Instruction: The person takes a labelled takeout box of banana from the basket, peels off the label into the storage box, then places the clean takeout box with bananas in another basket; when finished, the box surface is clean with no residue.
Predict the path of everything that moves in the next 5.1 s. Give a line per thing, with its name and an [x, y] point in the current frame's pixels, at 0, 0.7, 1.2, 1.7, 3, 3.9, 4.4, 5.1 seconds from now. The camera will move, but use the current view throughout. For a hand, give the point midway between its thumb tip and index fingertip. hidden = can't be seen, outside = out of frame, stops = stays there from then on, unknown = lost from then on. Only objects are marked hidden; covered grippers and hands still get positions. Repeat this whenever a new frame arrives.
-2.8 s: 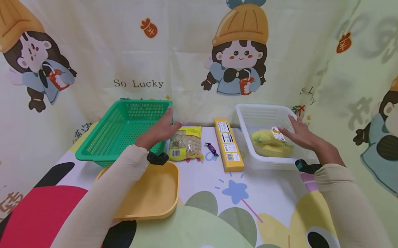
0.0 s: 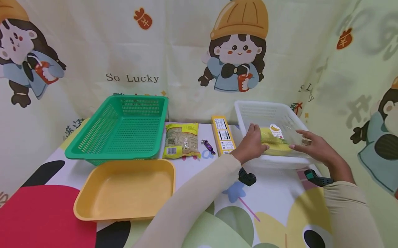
clear plastic box of bananas: [275, 140] [275, 140] [276, 137] [278, 129] [267, 118] [230, 122] [216, 130] [207, 148]
white banana sticker label: [276, 132] [276, 131] [278, 128] [279, 123] [266, 110] [230, 114] [217, 123] [205, 141]
left hand: [264, 136] [262, 136] [263, 135] [264, 131] [249, 118] [212, 124] [196, 133] [182, 154]
right hand: [296, 139] [299, 140] [302, 135] [302, 133] [295, 116] [257, 123] [244, 132] [236, 153]

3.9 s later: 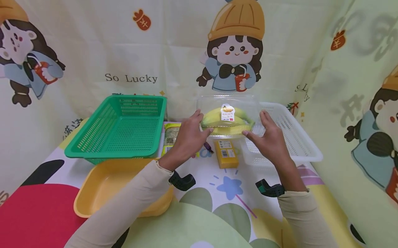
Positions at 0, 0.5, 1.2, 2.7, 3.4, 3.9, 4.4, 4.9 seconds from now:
clear plastic box of bananas: [228, 120] [214, 128] [205, 145] [201, 168] [198, 169] stops
white banana sticker label: [228, 113] [215, 121] [204, 140] [198, 162] [195, 163] [194, 164] [197, 166] [199, 165]
left hand: [210, 123] [195, 131] [181, 152] [175, 177] [172, 179] [170, 180] [173, 180] [175, 181]
right hand: [254, 122] [242, 131] [233, 151] [233, 173] [230, 175] [228, 175] [231, 177] [232, 177]

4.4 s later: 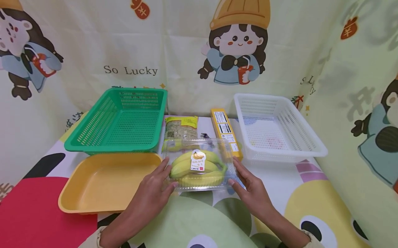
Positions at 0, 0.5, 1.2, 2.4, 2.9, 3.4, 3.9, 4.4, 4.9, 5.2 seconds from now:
left hand: [173, 176] [175, 176] [177, 168] [182, 164] stops
right hand: [232, 173] [234, 173] [230, 158] [201, 150] [198, 150] [195, 153] [198, 152] [198, 151] [201, 151] [203, 151]

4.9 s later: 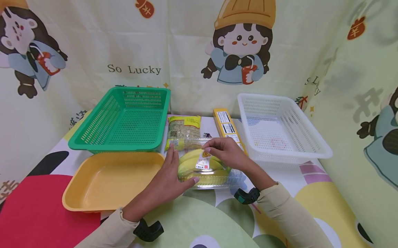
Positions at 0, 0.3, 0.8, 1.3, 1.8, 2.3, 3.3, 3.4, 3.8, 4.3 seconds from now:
white banana sticker label: [203, 161] [204, 160] [205, 159] [207, 157] [215, 151] [209, 153] [179, 166] [174, 169] [159, 176] [143, 185]
right hand: [204, 151] [206, 151] [206, 151] [209, 148] [215, 143] [208, 145] [179, 158] [174, 160] [160, 169] [141, 177]

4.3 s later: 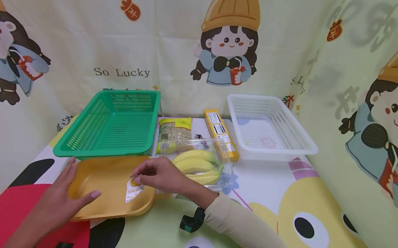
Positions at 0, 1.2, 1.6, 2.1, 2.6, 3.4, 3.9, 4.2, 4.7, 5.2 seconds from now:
white banana sticker label: [134, 189] [112, 191] [113, 190] [113, 196] [113, 199] [114, 199] [116, 195] stops
left hand: [83, 176] [77, 187] [79, 191] [78, 191] [79, 191] [78, 191] [79, 191] [77, 187] [98, 180] [135, 175]
right hand: [132, 181] [107, 186] [107, 186] [109, 192] [108, 194] [106, 183] [105, 179] [113, 177] [131, 174] [154, 171]

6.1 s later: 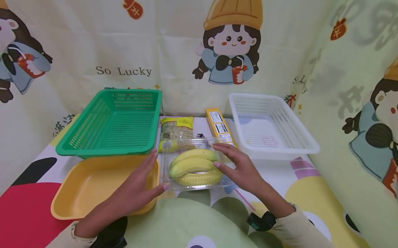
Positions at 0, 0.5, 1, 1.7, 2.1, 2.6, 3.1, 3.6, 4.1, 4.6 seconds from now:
clear plastic box of bananas: [196, 166] [196, 166] [197, 166] [197, 166] [197, 164] [195, 157] [192, 148] [186, 136] [169, 127] [155, 122]
left hand: [161, 168] [168, 170] [171, 169] [173, 169] [174, 168] [171, 162] [165, 150] [157, 138] [141, 126] [125, 120]
right hand: [212, 157] [226, 162] [227, 168] [225, 165] [227, 164] [226, 157] [223, 149] [218, 136] [200, 125] [185, 119]

